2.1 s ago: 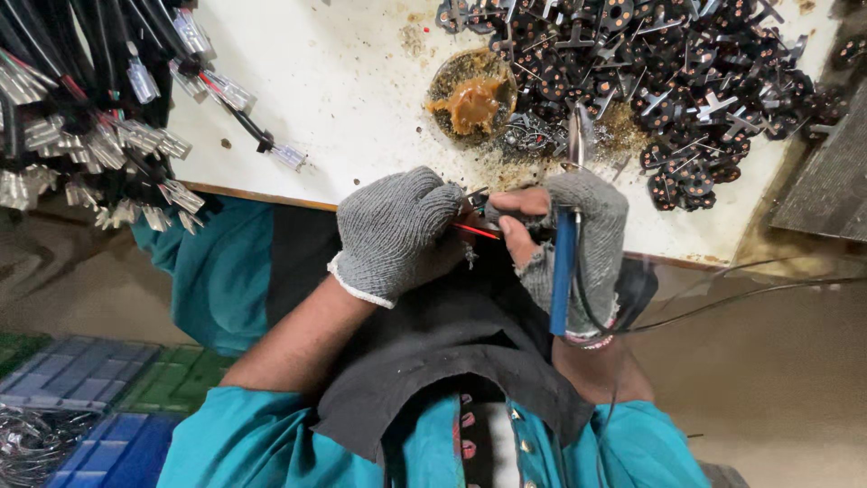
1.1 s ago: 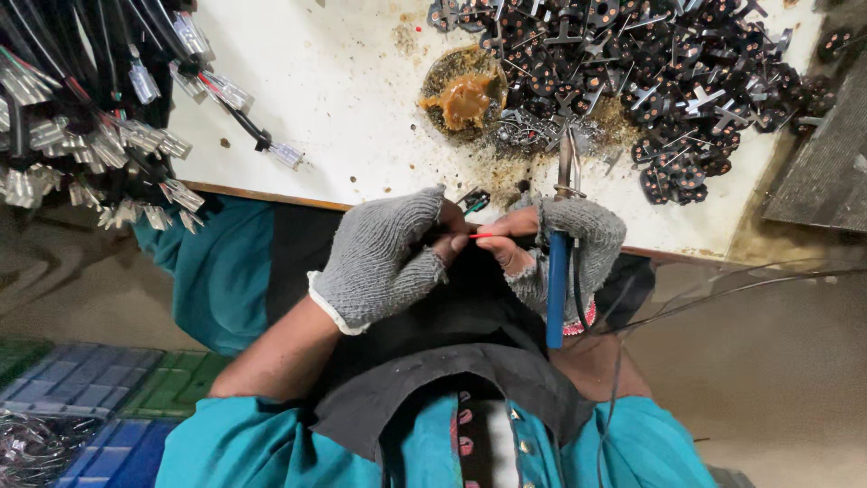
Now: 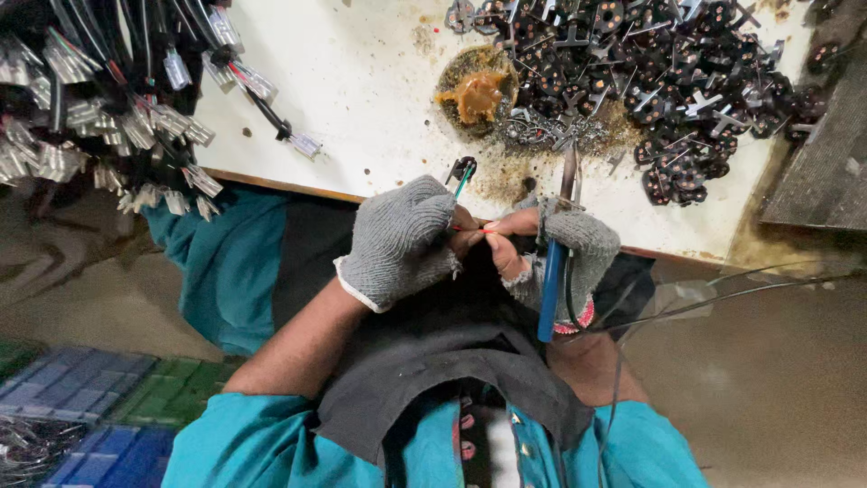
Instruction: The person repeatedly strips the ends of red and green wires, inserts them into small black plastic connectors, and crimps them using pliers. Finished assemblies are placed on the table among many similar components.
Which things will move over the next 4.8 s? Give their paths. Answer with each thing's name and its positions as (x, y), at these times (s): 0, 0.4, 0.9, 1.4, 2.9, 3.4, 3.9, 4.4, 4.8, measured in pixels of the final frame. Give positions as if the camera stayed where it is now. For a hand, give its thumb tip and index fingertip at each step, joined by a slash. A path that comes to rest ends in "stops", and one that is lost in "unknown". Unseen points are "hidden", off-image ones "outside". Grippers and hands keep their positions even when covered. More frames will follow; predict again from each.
blue-handled soldering iron: (558, 244) (571, 264) (592, 219) (586, 221) (567, 243) (530, 214) (528, 214) (524, 218) (537, 269)
cable with red and green wires and black connector: (457, 203) (442, 206) (395, 94) (397, 98) (468, 241) (466, 194) stops
left hand: (477, 241)/(460, 229) (473, 233)/(450, 233) (435, 125)/(415, 125) (435, 126)/(415, 123) (479, 288)/(465, 280) (456, 222)/(449, 202) (457, 218)/(451, 195) (458, 214)/(450, 196) (463, 201)/(452, 192)
right hand: (493, 240)/(505, 234) (502, 241)/(514, 233) (523, 195)/(540, 187) (523, 202)/(554, 192) (486, 231)/(506, 203) (472, 206)/(485, 178) (480, 218)/(489, 182) (474, 206)/(486, 182) (493, 270)/(514, 222)

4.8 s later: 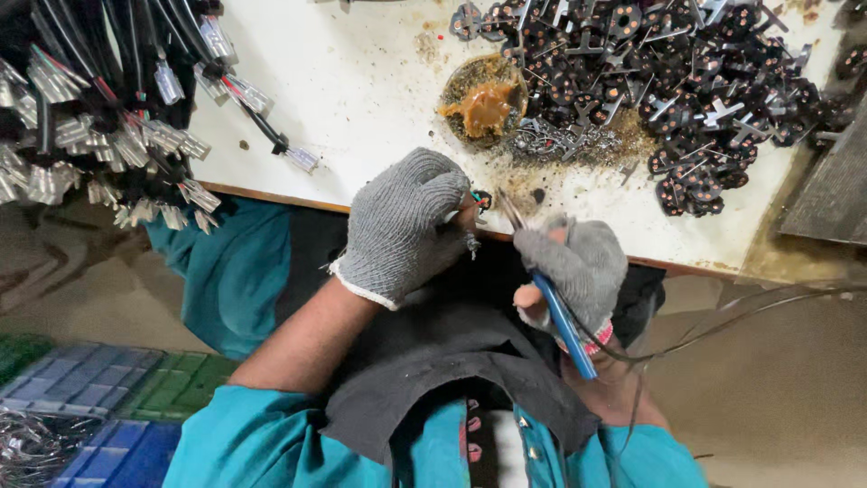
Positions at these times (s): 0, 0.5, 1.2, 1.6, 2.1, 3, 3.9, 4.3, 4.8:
blue-handled soldering iron: (545, 282) (532, 294) (526, 288) (541, 291) (528, 293) (537, 290) (643, 151) (666, 161) (626, 214)
right hand: (500, 282)/(522, 233) (509, 278)/(507, 260) (509, 269)/(507, 251) (519, 274)/(518, 255) (504, 280)/(505, 266) (509, 278)/(513, 258) (571, 128)/(636, 104) (595, 141)/(642, 135) (579, 186)/(585, 181)

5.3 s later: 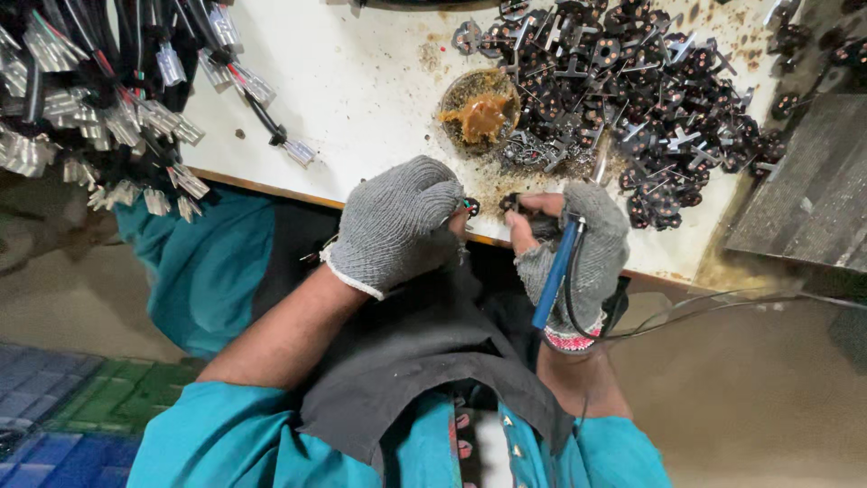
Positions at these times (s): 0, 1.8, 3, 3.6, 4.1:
blue-handled soldering iron: (572, 237) (550, 242) (515, 301) (513, 299) (520, 296)
small black connector with metal tab: (511, 203) (516, 198) (470, 221) (457, 201) (461, 206)
left hand: (465, 214)/(450, 207) (517, 61)/outside (450, 228)/(471, 202) (448, 211)/(455, 188) (449, 220)/(453, 200)
right hand: (516, 217)/(574, 194) (513, 209)/(520, 201) (488, 299)/(508, 295) (484, 296)/(506, 282) (485, 300)/(490, 292)

